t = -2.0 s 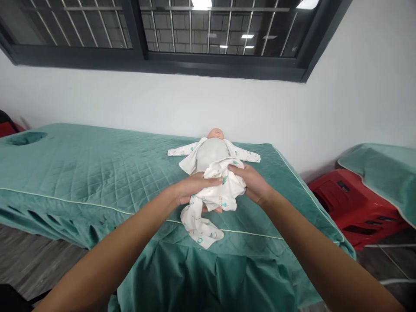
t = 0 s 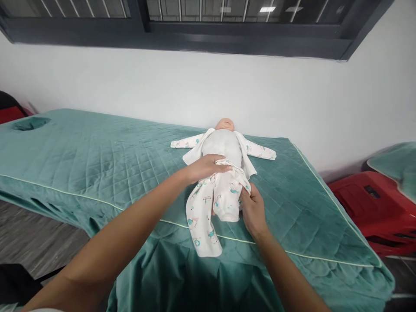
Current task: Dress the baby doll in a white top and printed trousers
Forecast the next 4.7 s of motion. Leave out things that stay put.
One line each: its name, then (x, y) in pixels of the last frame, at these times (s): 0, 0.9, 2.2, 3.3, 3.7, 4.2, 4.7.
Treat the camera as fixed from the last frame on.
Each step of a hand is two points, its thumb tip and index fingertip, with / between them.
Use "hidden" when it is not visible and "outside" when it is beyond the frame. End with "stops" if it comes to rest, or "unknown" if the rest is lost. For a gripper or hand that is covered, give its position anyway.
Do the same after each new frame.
white printed baby trousers: (214, 196) (215, 183) (210, 184) (213, 185) (211, 183) (215, 181) (214, 182)
left hand: (234, 168)/(231, 170) (221, 161)/(218, 164) (208, 155)/(210, 157) (212, 176)/(216, 171) (209, 164)/(212, 166) (213, 180)/(219, 171) (210, 168)/(215, 163)
right hand: (240, 186)/(237, 187) (241, 174)/(241, 163) (215, 166)/(214, 167) (216, 164)/(218, 166) (211, 176)/(213, 178) (217, 161)/(214, 159) (215, 165)/(211, 163)

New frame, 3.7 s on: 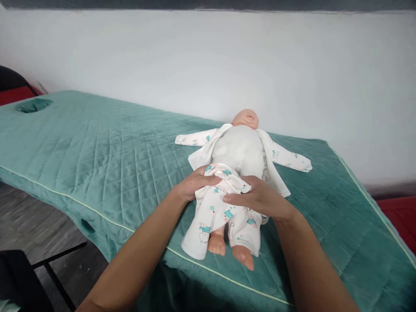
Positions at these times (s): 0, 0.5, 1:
left hand: (222, 180)/(226, 178) (226, 205)/(235, 187) (223, 186)/(230, 175)
right hand: (224, 198)/(226, 198) (235, 178)/(229, 171) (232, 184)/(224, 177)

